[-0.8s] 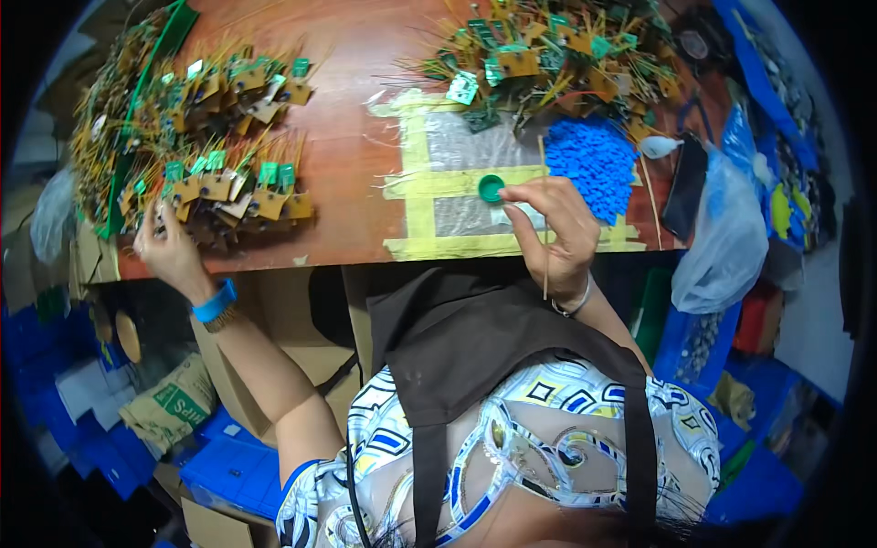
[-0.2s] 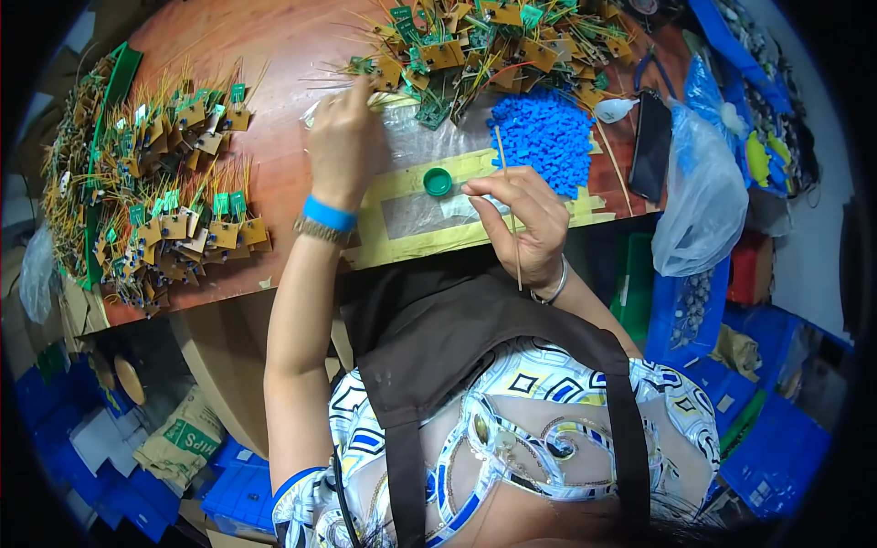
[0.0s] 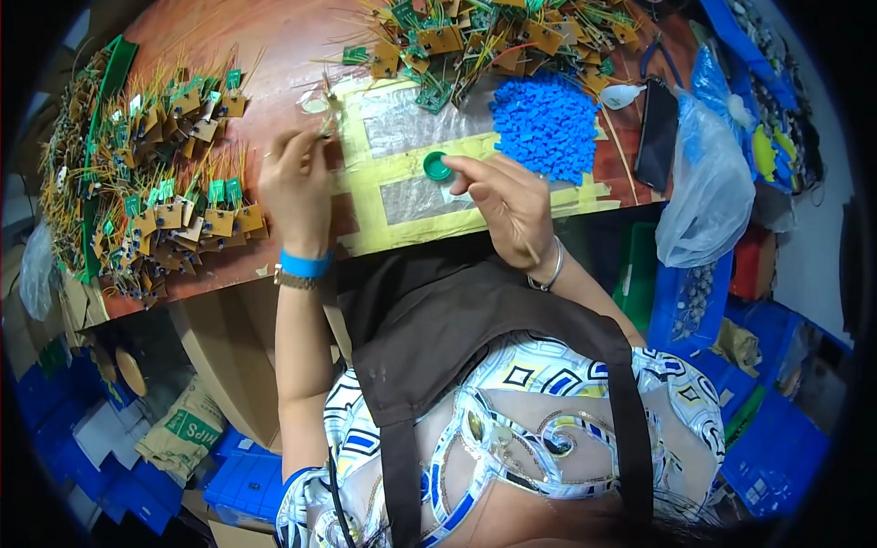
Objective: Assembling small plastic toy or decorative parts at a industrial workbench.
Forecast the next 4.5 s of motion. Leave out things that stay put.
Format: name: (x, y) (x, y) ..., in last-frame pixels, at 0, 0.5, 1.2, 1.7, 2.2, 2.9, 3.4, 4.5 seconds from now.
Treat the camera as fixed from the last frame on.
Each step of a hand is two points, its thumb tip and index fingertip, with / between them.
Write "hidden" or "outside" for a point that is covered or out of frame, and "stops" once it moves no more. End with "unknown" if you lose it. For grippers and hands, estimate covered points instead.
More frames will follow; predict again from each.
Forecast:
thin wooden stick: (517, 222) (490, 191) (478, 201) (545, 145) (507, 172) (470, 197) (471, 196) (497, 186)
brown circuit board with wires: (325, 140) (361, 165) (420, 172) (407, 171) (421, 175) (428, 184) (431, 187) hidden
left hand: (318, 141)/(318, 131) (352, 163)/(346, 140) (426, 190)/(413, 151) (414, 186)/(396, 148) (427, 193)/(412, 152) (443, 202)/(435, 164) (440, 201)/(439, 163) (302, 110)/(288, 101)
right hand: (476, 182)/(459, 163) (469, 165)/(456, 180) (466, 180)/(438, 192) (523, 151)/(517, 142) (477, 171)/(481, 155) (448, 186)/(444, 172) (446, 186)/(448, 172) (466, 176)/(460, 161)

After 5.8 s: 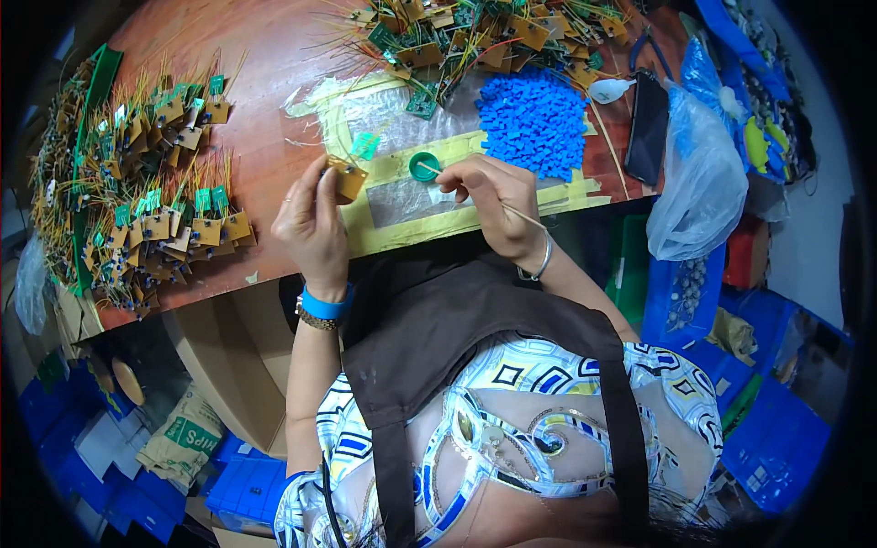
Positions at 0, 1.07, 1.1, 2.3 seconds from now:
thin wooden stick: (482, 196) (532, 175) (543, 180) (470, 213)
brown circuit board with wires: (345, 178) (393, 172) (391, 170) (408, 170)
left hand: (328, 175)/(323, 157) (392, 189)/(377, 152) (391, 190)/(377, 153) (409, 191)/(396, 155)
right hand: (464, 172)/(446, 181) (513, 180)/(490, 180) (518, 179)/(496, 181) (438, 183)/(434, 172)

